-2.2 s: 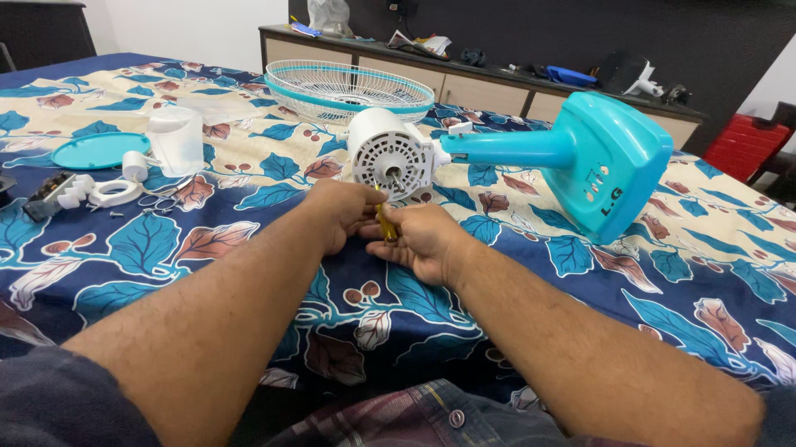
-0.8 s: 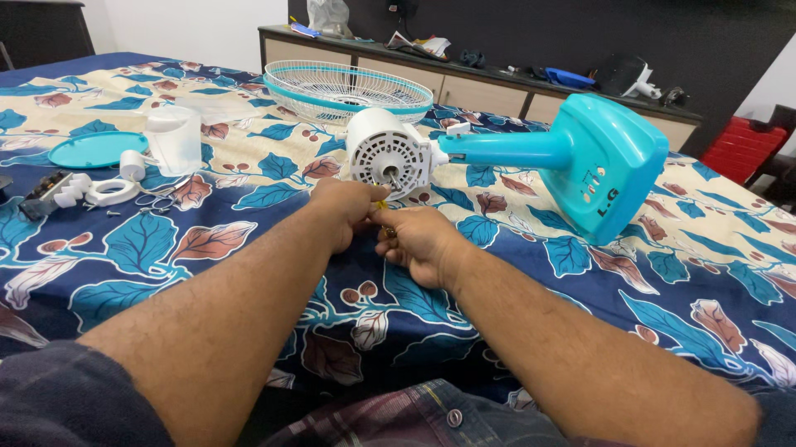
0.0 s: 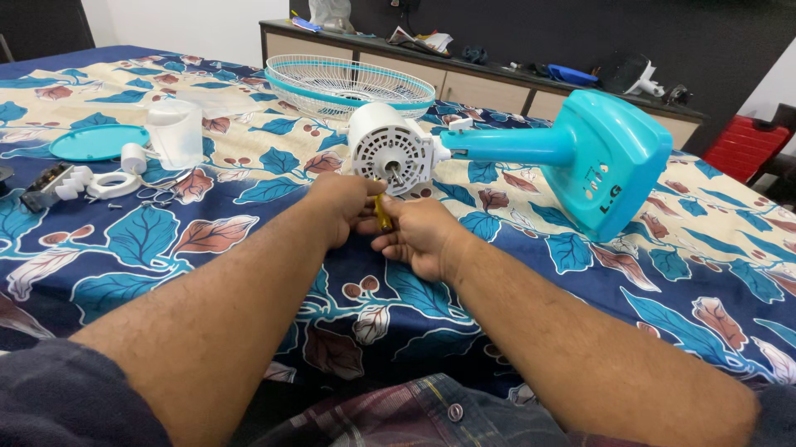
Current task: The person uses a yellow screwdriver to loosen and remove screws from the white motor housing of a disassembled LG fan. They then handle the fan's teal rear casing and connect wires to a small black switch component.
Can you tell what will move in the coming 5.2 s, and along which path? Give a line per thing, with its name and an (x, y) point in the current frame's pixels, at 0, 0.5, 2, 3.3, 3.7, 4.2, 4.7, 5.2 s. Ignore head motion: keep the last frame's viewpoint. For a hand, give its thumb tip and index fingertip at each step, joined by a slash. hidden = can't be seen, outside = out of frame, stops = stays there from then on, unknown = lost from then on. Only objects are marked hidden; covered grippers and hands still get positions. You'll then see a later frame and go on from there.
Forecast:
right hand: (386, 197)/(367, 213) (376, 205)/(367, 217) (373, 210)/(361, 220) (382, 200)/(362, 213) (388, 196)/(365, 210) (379, 203)/(367, 214) (383, 196)/(370, 211) (378, 202)/(368, 213)

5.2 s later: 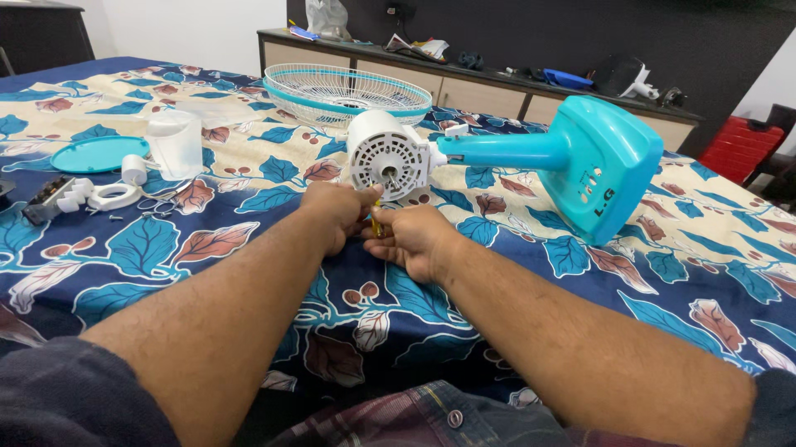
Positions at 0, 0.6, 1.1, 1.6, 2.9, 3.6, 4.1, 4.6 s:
yellow screwdriver: (377, 217) (375, 207) (371, 199) (430, 190) (419, 191) stops
left hand: (382, 189)/(366, 193) (382, 193)/(370, 194) (346, 167)/(358, 184) (387, 193)/(372, 186) (398, 189)/(391, 192) (401, 193)/(390, 197) stops
right hand: (376, 209)/(367, 220) (369, 213)/(362, 218) (370, 210)/(369, 221) (430, 197)/(441, 194) (423, 196)/(432, 200) (423, 198)/(435, 198) (426, 200)/(439, 201) (424, 179)/(421, 188)

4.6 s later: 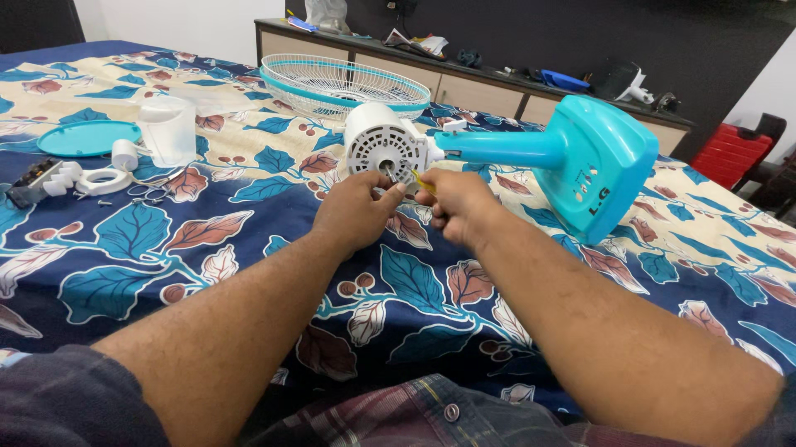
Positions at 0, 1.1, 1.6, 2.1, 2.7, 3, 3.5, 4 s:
yellow screwdriver: (422, 184) (395, 208) (279, 134) (236, 161) (239, 166) stops
left hand: (402, 189)/(387, 191) (391, 177)/(391, 200) (295, 127)/(288, 128) (253, 187)/(232, 175) (254, 177)/(243, 161) (378, 167)/(365, 182) (380, 173)/(386, 182) (380, 172)/(388, 192)
right hand: (423, 174)/(420, 182) (379, 212)/(400, 203) (387, 210)/(409, 203) (385, 218)/(403, 216) (596, 172)/(669, 147) (569, 213)/(613, 204) (579, 214)/(606, 209) (585, 202)/(620, 196)

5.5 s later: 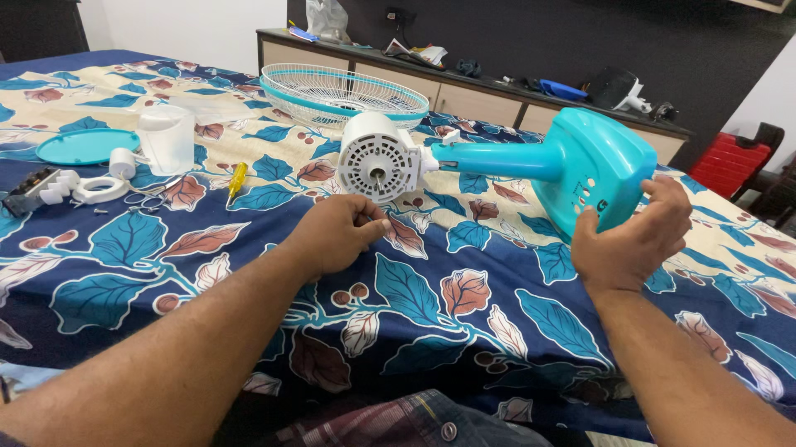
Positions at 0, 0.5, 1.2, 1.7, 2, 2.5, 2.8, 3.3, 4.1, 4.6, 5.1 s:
teal fan body with white motor housing: (509, 160) (509, 160) (509, 160) (509, 160) (509, 160) (509, 160) (509, 160) (509, 160) (509, 160) (509, 160) (492, 147)
black switch block with white buttons: (40, 190) (40, 190) (40, 190) (40, 190) (40, 190) (58, 192) (39, 178) (87, 166) (39, 190) (39, 190) hidden
left hand: (384, 228)/(379, 229) (371, 227)/(366, 225) (173, 208)/(140, 200) (171, 204)/(151, 180) (77, 189)/(15, 161) (75, 218)/(51, 193) (59, 201)/(31, 182) (97, 195)/(70, 169) (188, 198)/(172, 178) (337, 201)/(310, 186) (363, 155)/(372, 184)
right hand: (594, 211)/(646, 185) (509, 256)/(516, 252) (424, 227)/(433, 216) (404, 236)/(419, 233) (408, 238)/(420, 233) (412, 239)/(422, 234) (410, 238)/(421, 233) (410, 237)/(421, 233) (410, 238)/(421, 233) (449, 202)/(456, 195) (652, 132)/(606, 149)

